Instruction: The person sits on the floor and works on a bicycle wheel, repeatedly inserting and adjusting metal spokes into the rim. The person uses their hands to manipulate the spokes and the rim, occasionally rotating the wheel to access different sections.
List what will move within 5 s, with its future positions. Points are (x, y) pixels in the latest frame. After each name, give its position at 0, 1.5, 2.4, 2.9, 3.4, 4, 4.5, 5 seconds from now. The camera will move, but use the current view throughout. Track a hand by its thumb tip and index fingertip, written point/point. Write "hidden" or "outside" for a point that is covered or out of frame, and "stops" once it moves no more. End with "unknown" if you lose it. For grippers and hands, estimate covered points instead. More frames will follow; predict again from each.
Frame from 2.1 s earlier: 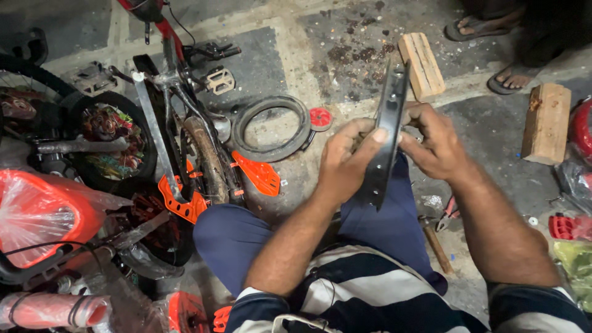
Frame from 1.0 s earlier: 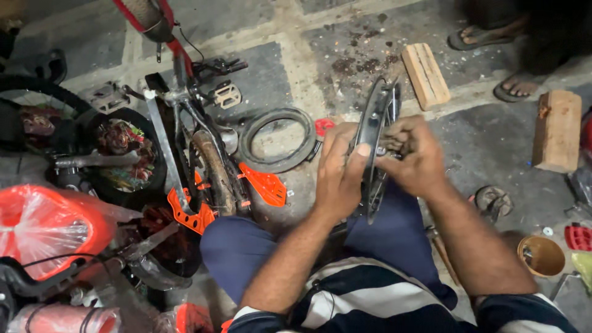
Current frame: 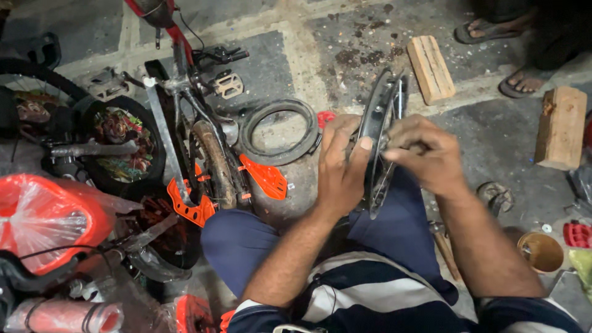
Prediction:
small black spoked bicycle wheel: (381, 142) (373, 139) (379, 140) (375, 143) (374, 144) (369, 143) (367, 143) (381, 138)
small round metal spoke wrench: (387, 145) (374, 141) (395, 150) (387, 143) (389, 141) hidden hidden hidden
left hand: (366, 141)/(363, 120) (358, 141)/(354, 119) (401, 171)/(362, 120) (393, 165)/(356, 118) (391, 166)/(358, 118) (391, 163)/(350, 116) (388, 164)/(348, 117) (366, 143)/(364, 130)
right hand: (383, 155)/(386, 141) (379, 148)/(376, 133) (395, 152)/(389, 139) (387, 149)/(390, 135) (392, 134)/(384, 128) (380, 163)/(378, 135) (362, 152)/(363, 128) (375, 145)/(368, 127)

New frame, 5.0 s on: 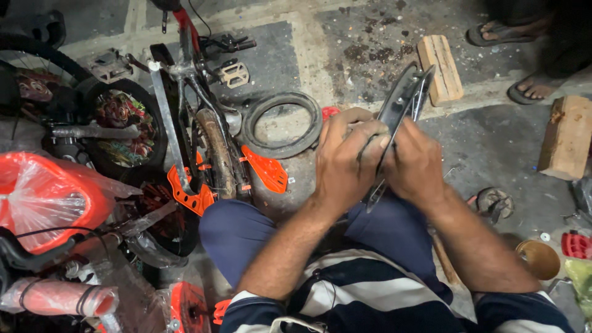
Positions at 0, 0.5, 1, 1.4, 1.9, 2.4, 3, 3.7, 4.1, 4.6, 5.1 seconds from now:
small black spoked bicycle wheel: (396, 134) (391, 136) (398, 139) (404, 151) (412, 152) (411, 152) (411, 152) (408, 160) (407, 145) (396, 150) (394, 149)
small round metal spoke wrench: hidden hidden (435, 103) (390, 69) (400, 76) (398, 75) (402, 74) (404, 100) (397, 79) (385, 92) (379, 92)
left hand: (381, 138)/(379, 124) (381, 133)/(385, 117) (387, 134)/(384, 119) (391, 153)/(401, 141) (404, 168)/(412, 156) (403, 164)/(415, 156) (403, 160)/(409, 159) (400, 150)/(410, 148) (399, 160)/(407, 149) (388, 157)/(402, 151) (386, 157)/(402, 149)
right hand: (387, 141)/(382, 123) (395, 130)/(387, 124) (419, 119)/(444, 104) (388, 88)/(399, 67) (399, 97)/(411, 77) (396, 93)/(408, 74) (400, 91)/(412, 73) (396, 122)/(416, 97) (396, 93)/(404, 75) (383, 93)/(388, 85) (377, 94)/(385, 89)

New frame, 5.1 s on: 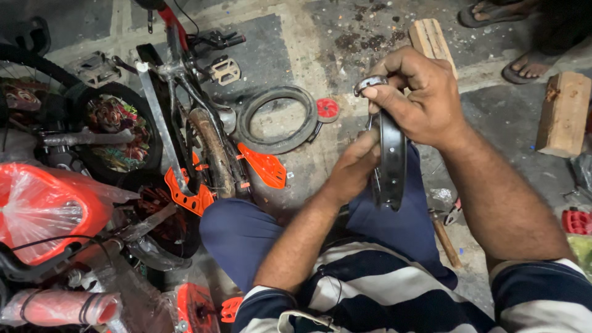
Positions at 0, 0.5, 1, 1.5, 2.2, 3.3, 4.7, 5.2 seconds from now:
small black spoked bicycle wheel: (389, 142) (387, 144) (387, 143) (404, 136) (404, 136) (374, 112) (381, 117) (387, 116)
small round metal spoke wrench: (371, 84) (369, 88) (370, 87) (397, 67) (381, 84) (425, 73) (366, 133) (378, 137)
left hand: (381, 150)/(398, 141) (379, 151)/(394, 133) (381, 148)/(396, 135) (423, 207)/(412, 164) (397, 165)/(417, 155) (363, 132)/(344, 116) (368, 161)/(348, 137) (376, 160)/(365, 138)
right hand: (369, 86)/(376, 81) (367, 89)/(376, 84) (370, 88)/(379, 82) (390, 74)/(398, 70) (381, 91)/(387, 80) (425, 74)/(423, 71) (370, 129)/(363, 124) (372, 157)/(370, 125)

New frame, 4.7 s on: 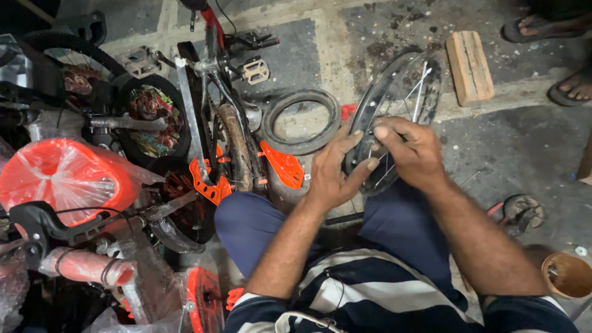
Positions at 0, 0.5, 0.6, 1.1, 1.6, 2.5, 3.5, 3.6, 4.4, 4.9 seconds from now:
small black spoked bicycle wheel: (392, 120) (398, 119) (390, 121) (390, 120) (392, 123) (413, 122) (420, 123) stops
small round metal spoke wrench: (377, 135) (388, 140) (380, 145) (383, 146) (397, 147) hidden hidden hidden hidden hidden
left hand: (373, 161)/(356, 136) (382, 162)/(372, 138) (377, 155)/(365, 136) (376, 159)/(364, 138) (386, 162)/(363, 131) (402, 169)/(374, 125) (409, 169)/(388, 122) stops
right hand: (381, 132)/(375, 126) (380, 159)/(381, 127) (389, 156)/(385, 141) (383, 153)/(387, 141) (392, 152)/(402, 127) (411, 156)/(423, 144) (413, 147)/(415, 128) (411, 163)/(403, 141) (411, 160)/(405, 143) (415, 166)/(428, 148)

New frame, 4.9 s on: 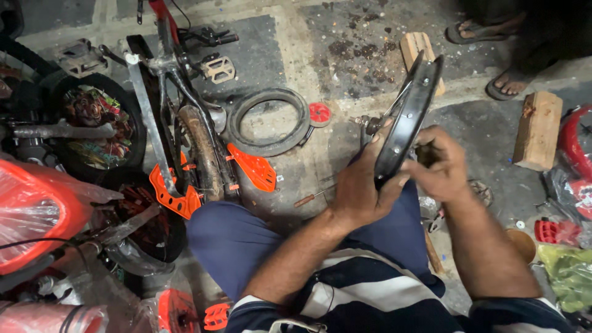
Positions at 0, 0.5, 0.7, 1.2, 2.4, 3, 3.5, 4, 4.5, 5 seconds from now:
small black spoked bicycle wheel: (407, 125) (419, 131) (414, 141) (421, 145) (413, 138) (407, 134) (414, 119) (398, 131) (397, 122) (394, 124)
small round metal spoke wrench: hidden (503, 72) (416, 58) (405, 79) (401, 58) (401, 45) (407, 131) (392, 136) (396, 133) (389, 136)
left hand: (405, 175)/(385, 127) (404, 192)/(398, 173) (409, 207)/(402, 186) (399, 208)/(399, 177) (396, 157)/(400, 155) (390, 126)/(400, 111) (406, 151)/(400, 116) (396, 156)/(388, 126) (393, 158)/(383, 131) (391, 158)/(379, 129)
right hand: (404, 166)/(415, 148) (495, 95)/(515, 81) (412, 81)/(426, 59) (404, 93)/(415, 74) (396, 68)/(413, 58) (396, 58)/(414, 48) (401, 136)/(416, 124) (399, 142)/(396, 130) (395, 146)/(396, 131) (390, 145)/(393, 119)

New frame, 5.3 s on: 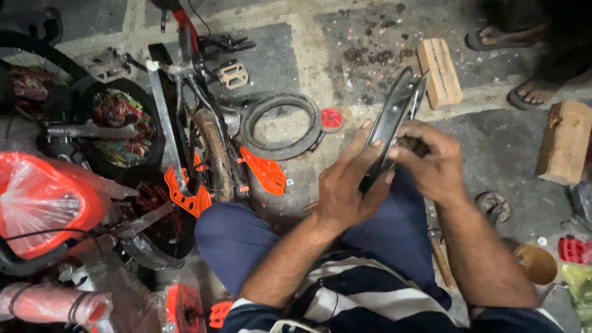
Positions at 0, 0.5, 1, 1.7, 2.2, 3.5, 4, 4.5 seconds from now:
small black spoked bicycle wheel: (392, 132) (393, 133) (391, 136) (393, 133) (394, 137) (434, 160) (441, 162) (435, 164)
small round metal spoke wrench: (394, 143) (396, 140) (395, 143) (395, 152) (393, 152) (412, 78) (402, 87) (395, 85)
left hand: (388, 170)/(377, 142) (384, 169)/(374, 143) (385, 173)/(374, 148) (386, 173)/(376, 145) (385, 175)/(374, 148) (436, 177)/(441, 160) (434, 180)/(444, 156) (425, 186)/(445, 160)
right hand: (393, 147)/(397, 131) (394, 145)/(396, 130) (401, 136)/(396, 132) (399, 154)/(404, 145) (392, 157)/(398, 143) (417, 91)/(422, 75) (402, 99)/(413, 80) (399, 95)/(410, 77)

